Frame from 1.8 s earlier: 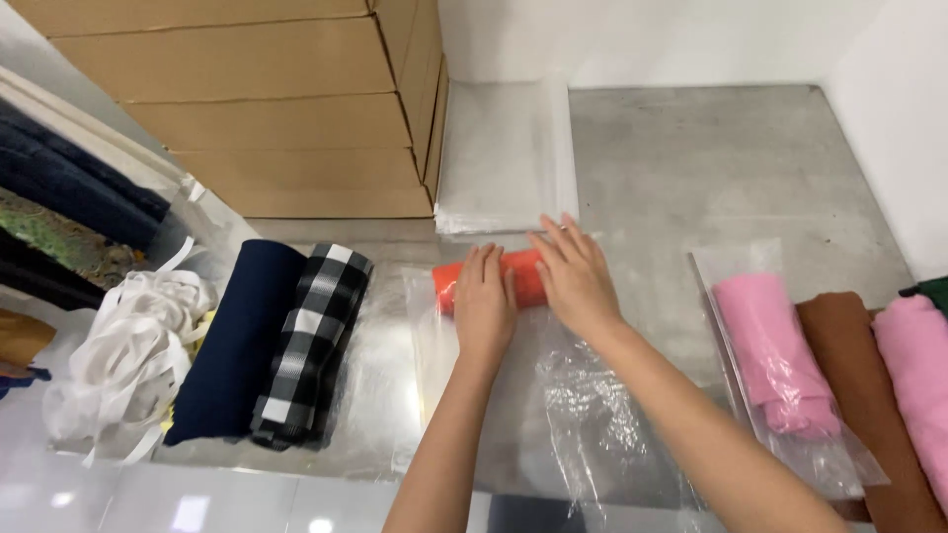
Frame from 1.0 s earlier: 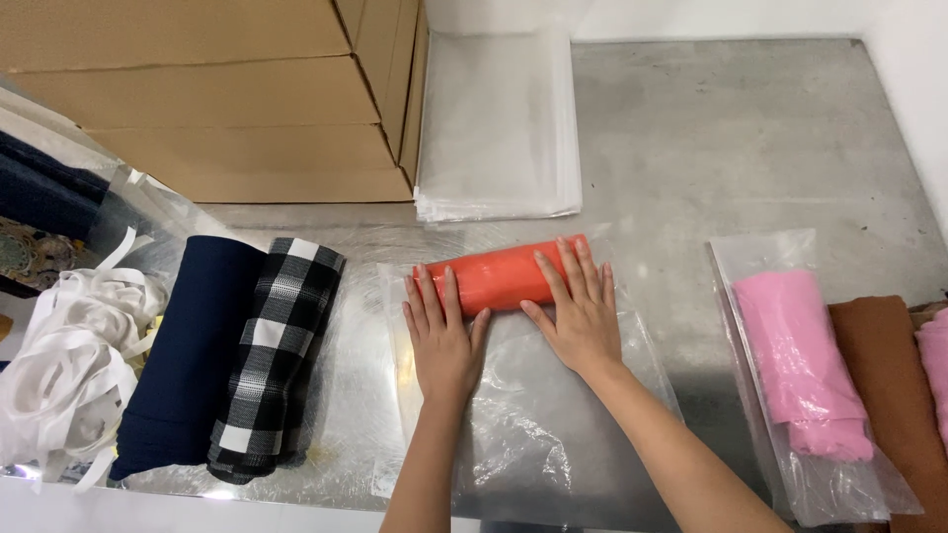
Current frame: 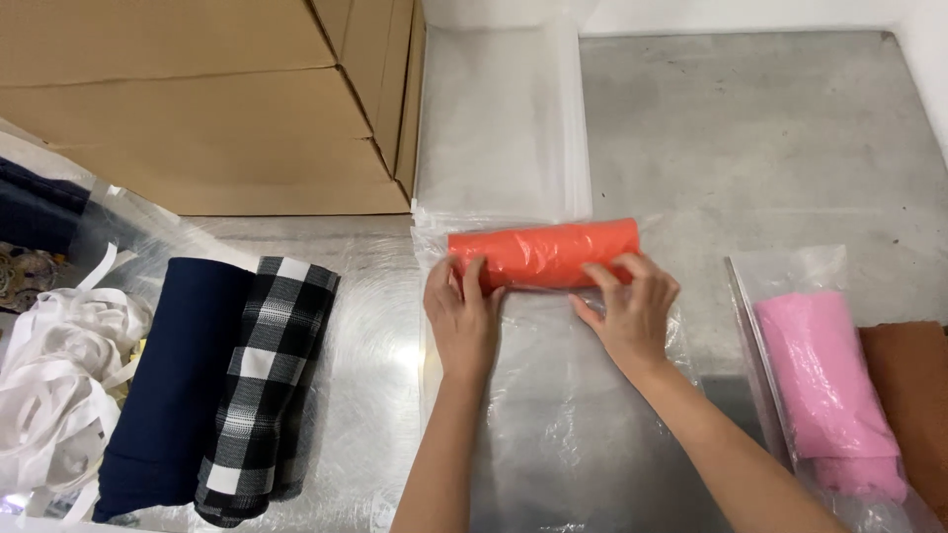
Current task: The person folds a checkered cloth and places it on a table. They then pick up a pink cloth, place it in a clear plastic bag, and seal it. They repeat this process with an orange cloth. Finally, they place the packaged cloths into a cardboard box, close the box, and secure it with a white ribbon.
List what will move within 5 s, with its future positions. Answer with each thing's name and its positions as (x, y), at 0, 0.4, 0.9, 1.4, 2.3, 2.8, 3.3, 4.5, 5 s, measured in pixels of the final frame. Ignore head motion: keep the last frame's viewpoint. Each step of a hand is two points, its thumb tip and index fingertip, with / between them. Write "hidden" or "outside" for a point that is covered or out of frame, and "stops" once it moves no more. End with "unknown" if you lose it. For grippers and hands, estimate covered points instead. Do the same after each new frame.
orange rolled cloth in clear plastic bag: (542, 256) (548, 269) (543, 280) (545, 290) (554, 330) (559, 335) (560, 336) (562, 345) (557, 359)
left hand: (504, 287)/(480, 256) (536, 339)/(523, 305) (503, 368)/(472, 333) (465, 524)/(441, 493) outside outside outside outside outside
right hand: (570, 294)/(589, 263) (561, 324)/(545, 308) (604, 358)/(611, 321) (683, 523)/(686, 500) outside outside outside outside outside

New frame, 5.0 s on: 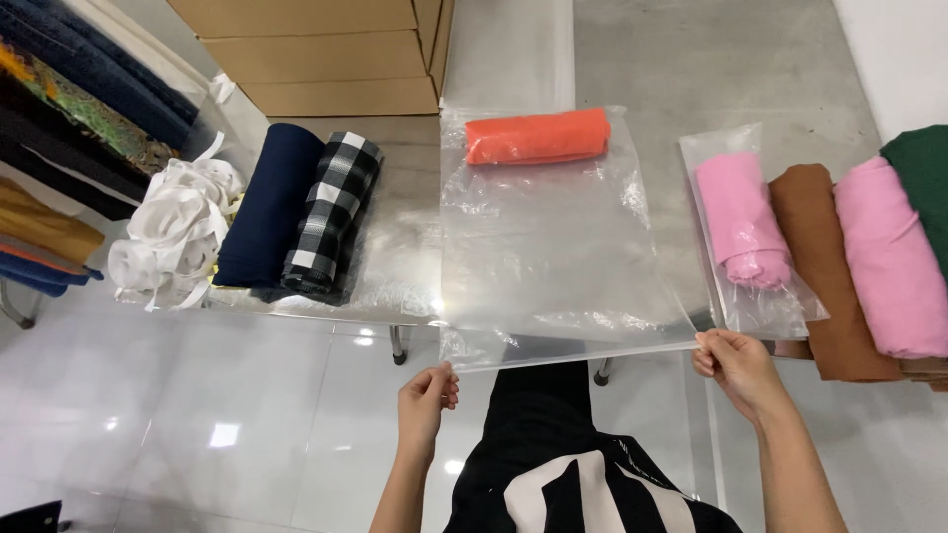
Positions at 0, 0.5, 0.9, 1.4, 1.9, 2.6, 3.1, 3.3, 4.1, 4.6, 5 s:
orange rolled cloth in clear plastic bag: (536, 139) (537, 136) (535, 132) (536, 132) (542, 149) (541, 122) (551, 179) (556, 142) (558, 201) (559, 210) (565, 223)
left hand: (448, 365)/(455, 389) (431, 308)/(437, 314) (442, 245)/(435, 240) (443, 239)/(438, 244) (428, 214)/(430, 217) (418, 79)/(423, 84) (410, 115)/(415, 119) (422, 88)/(424, 92) (440, 275)/(446, 299) (440, 289)/(437, 309) (446, 309)/(436, 330)
right hand: (697, 336)/(718, 360) (670, 287)/(675, 281) (650, 227)/(655, 222) (642, 223)/(648, 226) (679, 212)/(671, 219) (691, 78)/(687, 89) (712, 109)/(708, 118) (720, 85)/(716, 92) (673, 289)/(662, 300) (670, 295)/(664, 307) (684, 304)/(686, 312)

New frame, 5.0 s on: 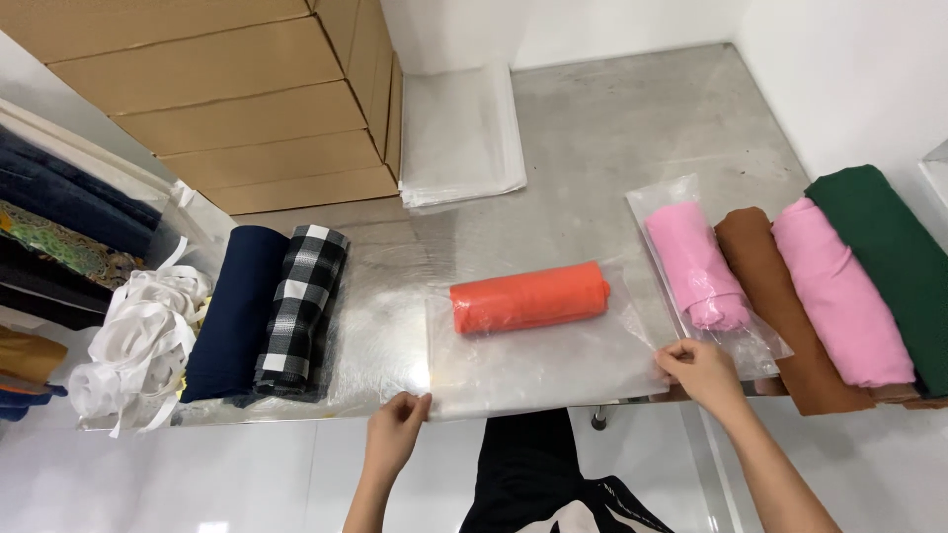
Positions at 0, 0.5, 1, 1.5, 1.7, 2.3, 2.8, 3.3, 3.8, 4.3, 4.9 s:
left hand: (426, 395)/(418, 419) (517, 299)/(510, 274) (532, 333)/(527, 295) (511, 332)/(502, 299) (507, 348)/(505, 333) (522, 379)/(521, 346) (509, 364)/(482, 334) (482, 371)/(448, 341) (502, 310)/(467, 280) (497, 313)/(448, 285) (442, 336)/(432, 341)
right hand: (658, 355)/(660, 363) (555, 276)/(557, 251) (537, 326)/(550, 281) (543, 326)/(558, 281) (546, 336)/(537, 302) (533, 382)/(526, 343) (584, 370)/(582, 329) (623, 366)/(634, 330) (561, 312)/(581, 269) (560, 316)/(600, 268) (635, 322)/(644, 322)

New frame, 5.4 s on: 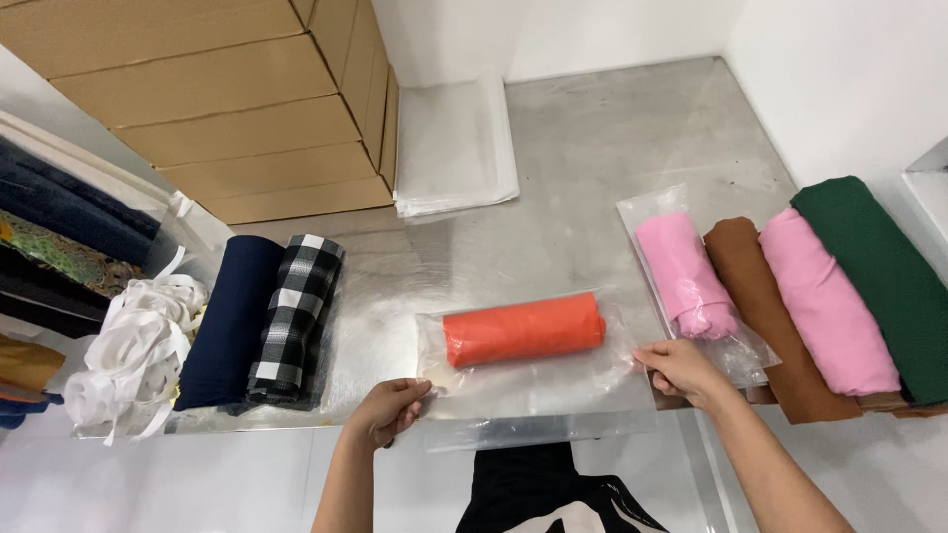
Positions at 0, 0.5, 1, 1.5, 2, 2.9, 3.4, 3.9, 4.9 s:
orange rolled cloth in clear plastic bag: (524, 330) (526, 315) (532, 320) (535, 352) (537, 367) (540, 364) (539, 371) (600, 289) (630, 239)
left hand: (427, 382)/(427, 387) (424, 333)/(428, 338) (432, 355)/(437, 358) (427, 381)/(423, 401) (422, 403)/(415, 419) (424, 387)/(429, 396) (425, 384)/(429, 383) (452, 373)/(444, 364) (365, 289)/(355, 264)
right hand: (634, 351)/(636, 365) (640, 304)/(635, 310) (648, 329)/(644, 331) (644, 355)/(645, 371) (650, 376)/(655, 391) (523, 361)/(550, 342) (570, 405)/(552, 346) (618, 336)/(623, 298) (473, 254)/(467, 213)

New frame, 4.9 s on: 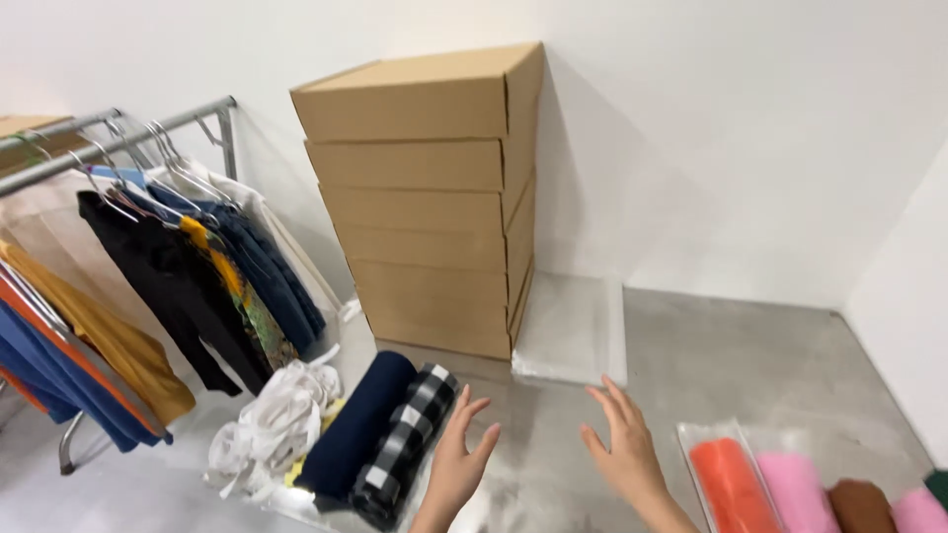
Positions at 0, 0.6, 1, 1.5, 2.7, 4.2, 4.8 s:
orange rolled cloth in clear plastic bag: (733, 489) (733, 489) (733, 489) (733, 489) (733, 489) (733, 489) (734, 524)
brown cardboard box with hinged lid: (422, 92) (393, 82) (386, 72) (405, 60) outside (544, 474) (532, 423)
left hand: (495, 429)/(491, 405) (420, 169)/(429, 130) (393, 118)/(419, 70) (390, 111)/(406, 72) outside (534, 309)/(560, 301) (521, 418)/(526, 372)
right hand: (587, 429)/(588, 391) (532, 265)/(531, 255) (533, 239)/(528, 235) (559, 237)/(549, 237) outside outside (740, 522)/(769, 519)

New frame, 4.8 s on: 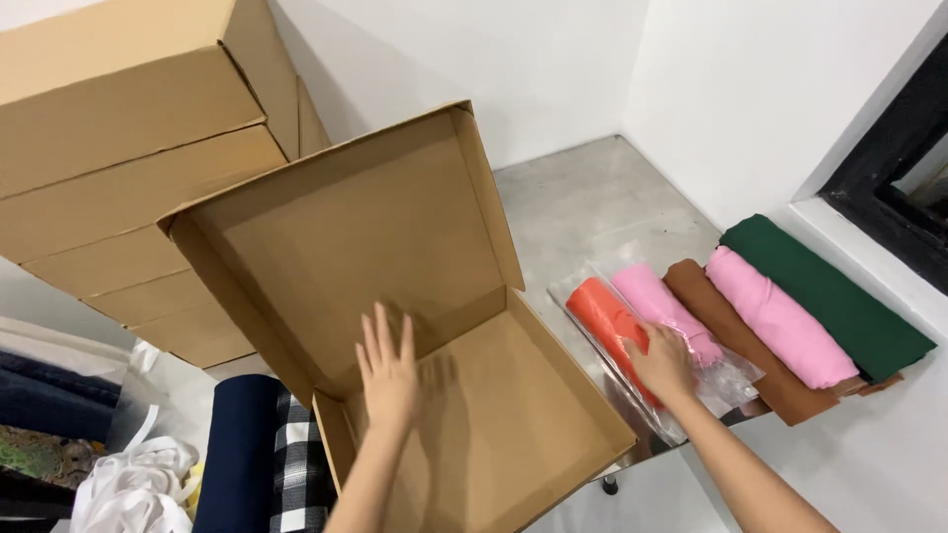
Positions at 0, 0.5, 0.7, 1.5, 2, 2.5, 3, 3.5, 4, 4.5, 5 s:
orange rolled cloth in clear plastic bag: (618, 338) (605, 347) (605, 354) (607, 309) (473, 376) (443, 387) stops
pink rolled cloth in clear plastic bag: (667, 314) (667, 314) (667, 314) (667, 314) (667, 314) (667, 314) (654, 318) (624, 358) (624, 359) (494, 326) (477, 442)
brown cardboard box with hinged lid: (437, 363) (428, 350) (430, 349) (424, 355) (418, 367) stops
left hand: (425, 363)/(407, 318) (481, 428)/(457, 394) (482, 427)/(457, 391) (477, 430)/(451, 395) (348, 472)/(312, 448) (345, 466)/(326, 442) (343, 460)/(323, 436) (342, 459)/(323, 435) (343, 459)/(324, 435) (335, 458)/(328, 437) (343, 454)/(339, 442)
right hand: (627, 338)/(641, 322) (589, 346)/(621, 338) (585, 354)/(618, 336) (591, 325)/(625, 308) (474, 399)/(463, 365) (523, 327)/(518, 308) (631, 331)/(668, 304) (609, 360)/(640, 343) (606, 370)/(642, 350) (511, 369)/(518, 301) (475, 443)/(456, 411)

